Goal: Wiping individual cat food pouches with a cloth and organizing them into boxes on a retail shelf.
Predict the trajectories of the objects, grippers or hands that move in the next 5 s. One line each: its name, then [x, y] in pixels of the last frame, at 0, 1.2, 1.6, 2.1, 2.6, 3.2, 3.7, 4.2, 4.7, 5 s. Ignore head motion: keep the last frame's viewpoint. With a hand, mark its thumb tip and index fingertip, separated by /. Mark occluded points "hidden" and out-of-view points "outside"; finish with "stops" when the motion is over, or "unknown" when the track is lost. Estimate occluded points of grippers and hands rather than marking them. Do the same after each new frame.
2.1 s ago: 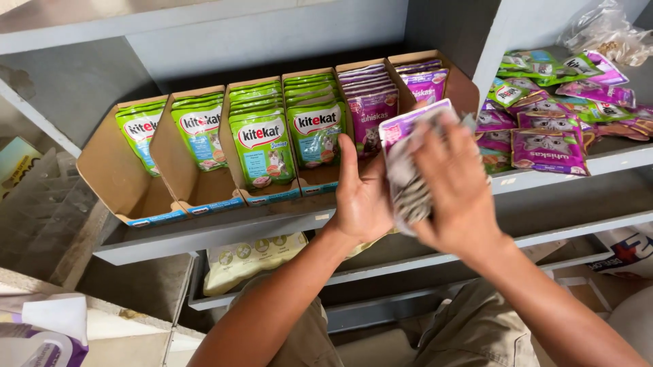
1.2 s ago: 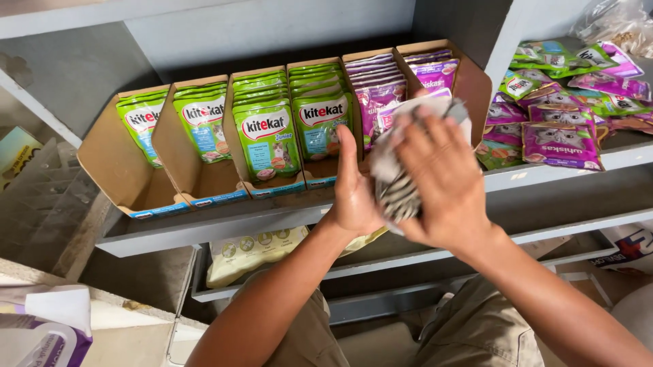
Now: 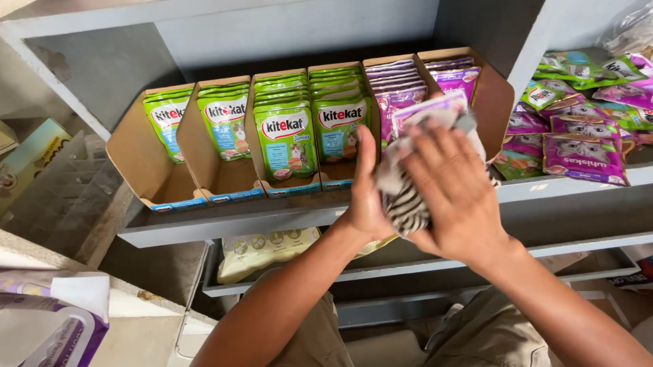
black-and-white striped cloth: [413, 189] [438, 190] [496, 193] [419, 187] [415, 187] [426, 182] [423, 191] [443, 169] [433, 187] [430, 179]
purple Whiskas pouch: [431, 135] [428, 139] [440, 162] [442, 146] [440, 141] [437, 137] [435, 136] [428, 151] [417, 132] [412, 137]
left hand: [364, 133]/[442, 131] [382, 142]/[430, 103] [415, 150]/[437, 150] [370, 142]/[448, 134] [372, 144]/[431, 135] [369, 142]/[441, 136] [371, 139]/[441, 139] [383, 142]/[457, 131] [363, 133]/[414, 122] [378, 134]/[411, 120]
right hand: [403, 200]/[414, 139] [419, 190]/[440, 138] [481, 180]/[481, 173] [409, 214]/[412, 152] [409, 217]/[406, 150] [418, 204]/[430, 140] [421, 206]/[435, 143] [432, 197]/[445, 129] [423, 215]/[419, 157] [427, 210]/[425, 147]

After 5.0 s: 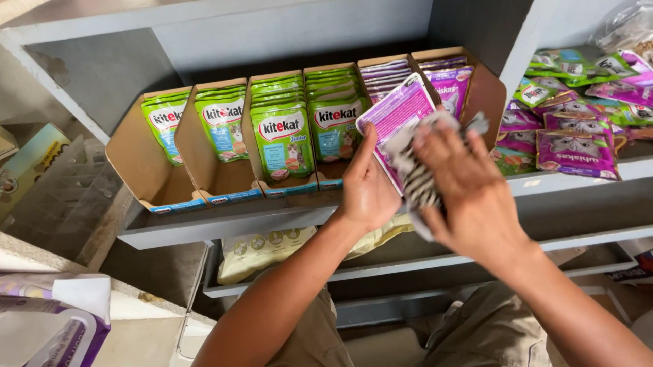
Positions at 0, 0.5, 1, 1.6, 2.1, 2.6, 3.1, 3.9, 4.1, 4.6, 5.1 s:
black-and-white striped cloth: [423, 173] [413, 192] [404, 204] [414, 193] [473, 169] [402, 156] [439, 174] [441, 175] [438, 177] [437, 175] [452, 172]
purple Whiskas pouch: [405, 133] [400, 126] [387, 121] [397, 126] [392, 132] [401, 131] [419, 126] [408, 63] [405, 90] [398, 125] [396, 125]
left hand: [372, 130]/[404, 116] [360, 126]/[407, 109] [333, 116]/[401, 88] [352, 123]/[399, 107] [357, 122]/[404, 102] [346, 126]/[422, 113] [393, 129]/[396, 78] [396, 63]/[379, 59] [394, 87]/[394, 59] [378, 104]/[387, 101] [396, 67]/[385, 76]
right hand: [421, 204]/[418, 142] [413, 221]/[405, 157] [412, 230]/[406, 170] [426, 226]/[416, 168] [464, 184]/[465, 139] [395, 182]/[395, 130] [423, 177]/[421, 147] [437, 191]/[434, 138] [438, 191]/[428, 147] [437, 191]/[431, 149] [445, 192]/[442, 141]

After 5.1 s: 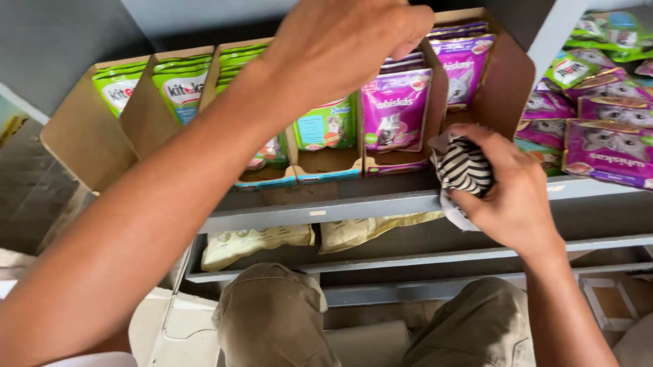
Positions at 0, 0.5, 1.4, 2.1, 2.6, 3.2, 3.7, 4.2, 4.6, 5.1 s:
black-and-white striped cloth: [462, 173] [470, 180] [478, 184] [479, 195] [488, 181] [474, 196] [456, 193] [493, 174] [489, 184] [610, 309]
green Kitekat pouch: hidden hidden hidden hidden hidden hidden hidden [586, 60] outside outside
green Kitekat pouch: [567, 70] [567, 70] [567, 70] [567, 70] [567, 70] [567, 70] [567, 70] [565, 126] [601, 142] [601, 142]
left hand: [400, 35]/[384, 47] [438, 143]/[448, 149] [437, 162]/[460, 150] [430, 154]/[454, 138] [428, 167]/[417, 188] [433, 216]/[454, 197] [421, 201]/[433, 192] [443, 191]/[469, 170] [457, 216]/[482, 175] [614, 261]/[644, 236]
right hand: [451, 197]/[453, 135] [517, 147]/[539, 126] [551, 144]/[554, 129] [574, 150]/[556, 185] outside [610, 12]/[617, 9] [558, 25]/[565, 15] [544, 83]/[535, 51] [634, 75]/[637, 73] [556, 296]/[587, 284]

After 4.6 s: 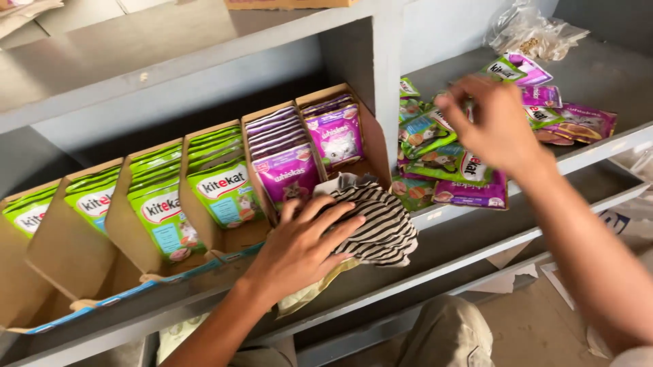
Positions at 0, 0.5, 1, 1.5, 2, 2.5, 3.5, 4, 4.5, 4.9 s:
black-and-white striped cloth: [369, 221] [462, 307] [437, 347] [463, 306] [462, 269] [298, 238] [255, 242] [245, 234] [251, 216] [247, 251]
green Kitekat pouch: [426, 129] [426, 129] [434, 121] [462, 77] [361, 184] [293, 194] [274, 195] [253, 192] [258, 194] [262, 196]
left hand: [354, 254]/[360, 216] [434, 271]/[451, 245] [435, 138]/[428, 133] [443, 95]/[450, 71] [335, 176]/[357, 167] [228, 199]/[294, 206] [248, 224]/[281, 212] [182, 215]/[241, 191] [173, 221]/[237, 210] [195, 208]/[252, 202]
right hand: [439, 118]/[444, 114] [440, 304]/[455, 287] [457, 348]/[444, 330] [531, 327]/[515, 310] [481, 294]/[481, 237] [286, 281]/[276, 234] [246, 281]/[237, 228] [237, 273]/[216, 222] [246, 266]/[237, 214] [254, 272]/[221, 228]

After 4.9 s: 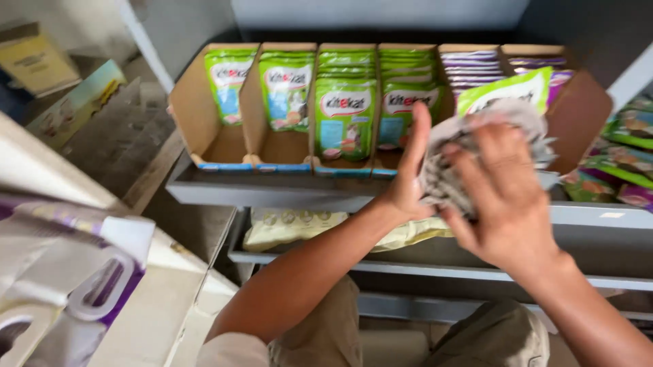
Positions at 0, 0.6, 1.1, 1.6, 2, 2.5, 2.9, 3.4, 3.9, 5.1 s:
black-and-white striped cloth: [474, 163] [482, 150] [480, 159] [479, 159] [488, 147] [468, 144] [489, 129] [502, 127] [485, 135] [456, 187]
green Kitekat pouch: [502, 117] [502, 129] [502, 135] [501, 130] [481, 151] [488, 120] [480, 139] [487, 152] [479, 142] [453, 109]
left hand: [414, 108]/[495, 119] [413, 117]/[506, 126] [418, 119]/[503, 126] [415, 119]/[497, 125] [411, 120]/[500, 122] [401, 109]/[487, 127] [406, 111]/[500, 112] [418, 112]/[514, 114] [406, 110]/[496, 107] [403, 100]/[460, 92]
right hand: [459, 187]/[468, 130] [462, 189]/[473, 131] [454, 195]/[466, 137] [460, 191]/[473, 133] [459, 187]/[474, 129] [448, 185]/[454, 131] [463, 169]/[479, 113] [477, 163]/[498, 102] [467, 176]/[471, 124] [455, 219]/[451, 169]

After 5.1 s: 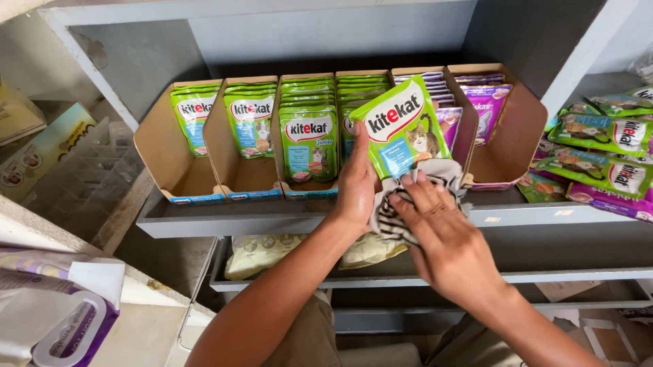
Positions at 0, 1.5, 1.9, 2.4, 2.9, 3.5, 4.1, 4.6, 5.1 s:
black-and-white striped cloth: [413, 204] [466, 164] [447, 162] [427, 161] [412, 177] [421, 172] [439, 162] [419, 199] [490, 186]
green Kitekat pouch: [403, 133] [402, 145] [438, 162] [431, 171] [430, 148] [431, 156] [422, 155] [401, 132] [409, 144]
left hand: [356, 128]/[409, 117] [360, 129]/[419, 114] [354, 133]/[435, 131] [360, 139]/[438, 129] [350, 139]/[432, 144] [353, 139]/[435, 122] [391, 145]/[428, 136] [358, 126]/[397, 116] [360, 128]/[412, 117]
right hand: [417, 234]/[406, 188] [472, 205]/[467, 154] [420, 208]/[428, 145] [407, 194]/[408, 151] [398, 206]/[398, 157] [402, 202]/[407, 157] [413, 194]/[417, 151] [416, 228]/[410, 185] [489, 177]/[476, 174]

